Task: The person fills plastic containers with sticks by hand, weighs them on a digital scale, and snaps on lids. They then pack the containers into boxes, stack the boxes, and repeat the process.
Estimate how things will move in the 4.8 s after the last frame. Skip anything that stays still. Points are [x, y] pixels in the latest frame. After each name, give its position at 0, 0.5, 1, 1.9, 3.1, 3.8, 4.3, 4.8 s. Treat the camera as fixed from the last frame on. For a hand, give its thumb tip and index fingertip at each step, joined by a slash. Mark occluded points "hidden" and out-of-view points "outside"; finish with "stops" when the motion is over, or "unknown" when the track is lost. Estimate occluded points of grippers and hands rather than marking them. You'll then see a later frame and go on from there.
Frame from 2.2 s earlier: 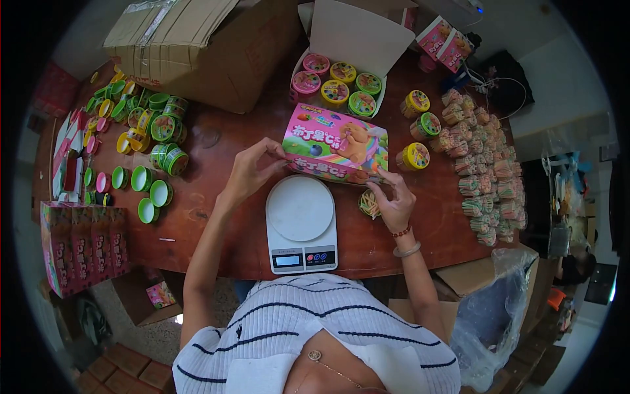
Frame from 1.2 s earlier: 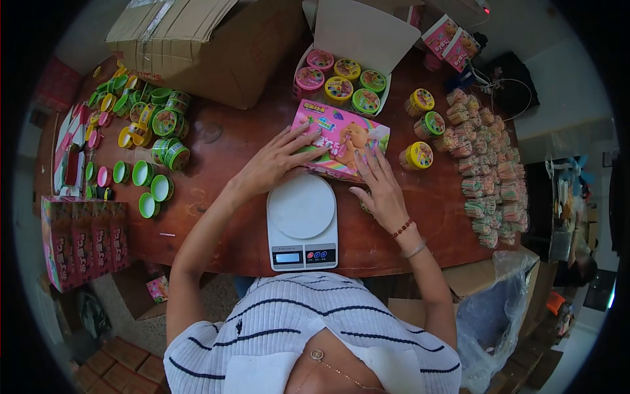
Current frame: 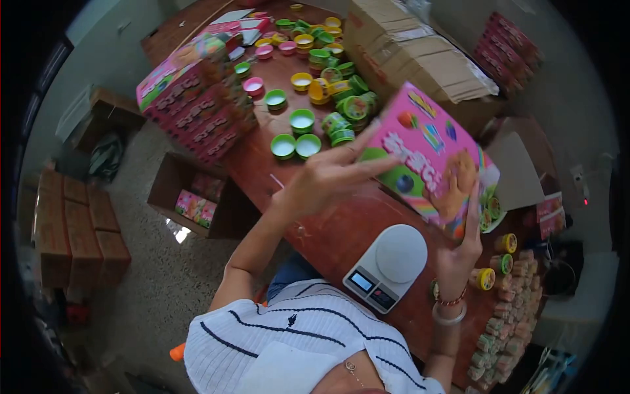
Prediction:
pink printed snack box: [429, 160] [164, 55] [173, 58] stops
pink printed snack box: [497, 197] [497, 197] [497, 197] [462, 204] [462, 204] [468, 209] [469, 206] [473, 208]
left hand: [366, 185]/[387, 158] [143, 98]/[117, 83] [143, 116]/[121, 109] [450, 174]/[451, 171] [449, 163]/[448, 155] [430, 193]/[440, 179] [430, 186]/[443, 176] [443, 202]/[467, 193]
right hand: [431, 221]/[472, 182] [197, 51]/[199, 9] [219, 59]/[232, 32] [477, 223]/[492, 221] [481, 220]/[490, 216] [465, 249]/[478, 237] [469, 246]/[479, 236] [467, 242]/[483, 232]

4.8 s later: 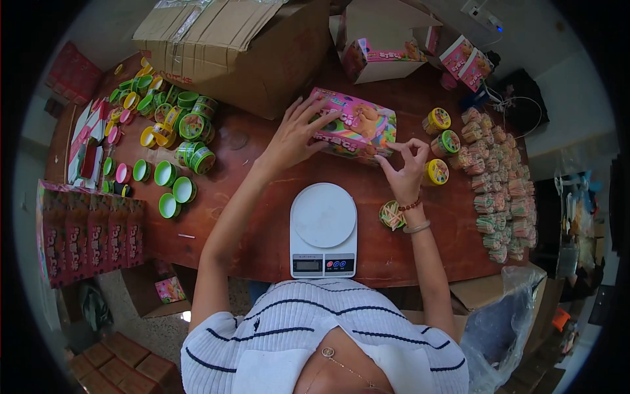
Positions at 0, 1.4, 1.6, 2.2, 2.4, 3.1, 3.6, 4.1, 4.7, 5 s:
pink printed snack box: [352, 125] [29, 253] [31, 241] [33, 231] stops
open pink box with white interior: [382, 57] [382, 57] [382, 57] [382, 57] [382, 57] [402, 75] [380, 129] [361, 141] [380, 141] [378, 145]
clear cup of colored sticks: hidden hidden hidden [462, 158] [462, 158] [462, 158] [462, 158] [467, 162] [335, 212] [333, 208]

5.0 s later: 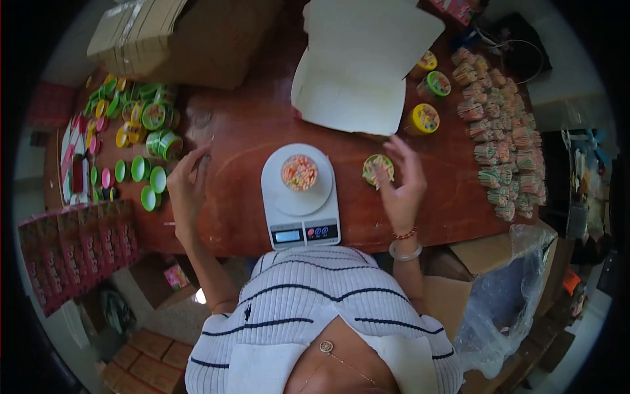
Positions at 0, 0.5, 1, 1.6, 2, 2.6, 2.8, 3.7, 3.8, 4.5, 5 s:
green lid with picture label: hidden hidden hidden hidden hidden hidden hidden [163, 151] [168, 152] [197, 178] [197, 178]
small pinch of candy sticks: hidden hidden hidden hidden [378, 189] [290, 164] [293, 162] hidden hidden hidden hidden
thin pink candy stick: hidden hidden hidden hidden hidden hidden hidden hidden hidden [384, 167] [310, 166]
left hand: [206, 159]/[207, 147] [213, 175]/[213, 164] [264, 163]/[271, 149] [369, 182]/[368, 171] [354, 195]/[357, 184] [280, 178]/[276, 172] [284, 178]/[279, 172] [171, 147]/[154, 143] [173, 149]/[158, 146] [213, 164]/[205, 146] [311, 180]/[315, 162]
right hand: [374, 165]/[392, 138] [369, 174]/[378, 155] [364, 181]/[383, 152] [378, 193]/[381, 182] [392, 189]/[394, 180] [304, 160]/[302, 152] [308, 155]/[306, 147] [396, 179]/[397, 166] [387, 180]/[387, 167] [382, 169]/[383, 166] [312, 166]/[310, 159]

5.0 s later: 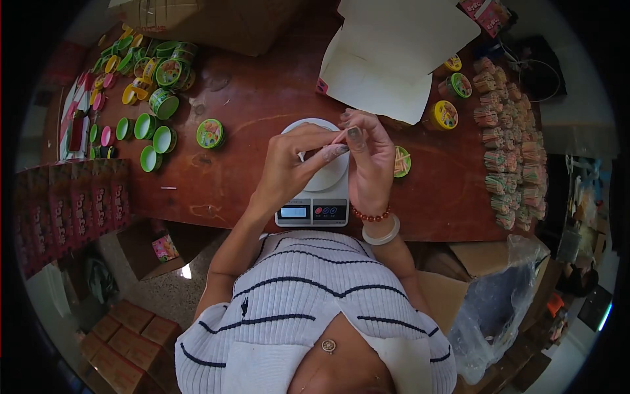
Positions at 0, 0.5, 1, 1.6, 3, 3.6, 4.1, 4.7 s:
clear cup of colored sticks: [319, 146] [319, 146] [319, 146] [319, 146] [315, 152] [315, 151] [321, 152] [353, 159]
green lid with picture label: [210, 134] [210, 134] [210, 134] [213, 132] [209, 138] [204, 134] [291, 141] [328, 144]
thin pink candy stick: [340, 136] [300, 128] [317, 142] hidden hidden hidden hidden hidden
green candy stick pieces: hidden hidden [384, 161] [366, 133] hidden hidden hidden hidden
left hand: [337, 151]/[343, 134] [306, 140]/[308, 121] [313, 146]/[317, 133] [223, 133]/[208, 111] [223, 139]/[201, 121] [219, 132]/[193, 108] [310, 162]/[293, 110] [340, 153]/[339, 127]
right hand: [344, 134]/[341, 128] [393, 151]/[392, 141] [385, 167]/[388, 157] [371, 133]/[374, 125] [294, 170]/[327, 110] [335, 178]/[380, 118] [308, 170]/[325, 120] [331, 171]/[355, 140]

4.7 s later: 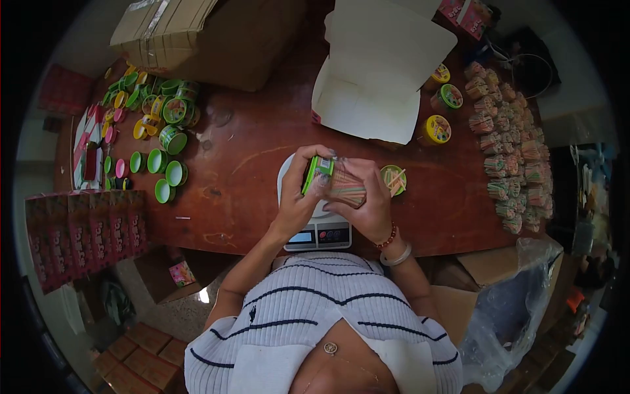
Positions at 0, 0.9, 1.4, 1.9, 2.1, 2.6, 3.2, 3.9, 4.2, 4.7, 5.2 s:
clear cup of colored sticks: [345, 186] [387, 194] [386, 259] [407, 186] [376, 94] [372, 94] stops
green lid with picture label: [317, 176] [381, 184] [392, 264] [416, 172] [382, 91] [379, 90] stops
stick container with yellow lid: [434, 130] [434, 130] [434, 130] [434, 130] [434, 130] [434, 130] [434, 130] [434, 130] [435, 132] [358, 68] [330, 79]
clear cup of colored sticks: hidden hidden hidden hidden hidden [531, 172] [535, 173] [456, 177] stops
clear cup of colored sticks: hidden hidden hidden hidden hidden [535, 195] [538, 196] [457, 206] stops
clear cup of green and pink sticks: hidden hidden hidden hidden hidden hidden hidden hidden hidden [544, 177] [527, 172]
left hand: [331, 182]/[328, 158] [388, 197]/[394, 154] [397, 278]/[442, 264] [412, 192]/[435, 150] [386, 103]/[392, 80] [525, 153]/[545, 139] [529, 184]/[542, 164] [448, 186]/[474, 169] [440, 155]/[471, 130] [393, 94]/[395, 62] [374, 105]/[373, 72]
right hand: [326, 198]/[345, 168] [417, 176]/[383, 162] [376, 210]/[378, 189] [398, 180]/[380, 184] [522, 143]/[512, 142] [535, 208]/[555, 194] [534, 197]/[547, 195] [452, 220]/[472, 196] [519, 191]/[545, 175] [540, 173]/[552, 167] [521, 176]/[538, 158]

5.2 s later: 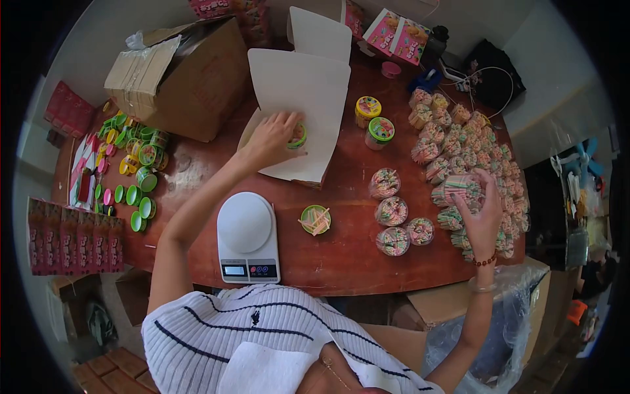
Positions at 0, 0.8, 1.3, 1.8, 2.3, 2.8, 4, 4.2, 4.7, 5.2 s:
stick container with yellow lid: [259, 130] [239, 147] stops
stick container with yellow lid: [367, 110] [372, 104] [280, 146] [259, 150] stops
stick container with green lid: [379, 133] [379, 133] [379, 133] [383, 131] [272, 123] [266, 125] stops
clear cup of green and pink sticks: [464, 191] [453, 229] [453, 226] [430, 225] [347, 218] [238, 222] stops
left hand: [296, 150]/[293, 118] [366, 120]/[375, 94] [281, 165]/[289, 130] [379, 151]/[390, 124] [283, 139]/[282, 112] [185, 159]/[185, 142] [142, 214]/[129, 208] [129, 195]/[118, 192] [118, 160]/[113, 155] [122, 150]/[114, 148]
right hand: [457, 197]/[476, 172] [444, 238]/[465, 207] [443, 234]/[467, 205] [421, 240]/[442, 204] [335, 234]/[340, 196] [232, 242]/[236, 196] [241, 253]/[249, 193] [238, 253]/[253, 193] [254, 239]/[289, 188] [311, 171]/[325, 147]

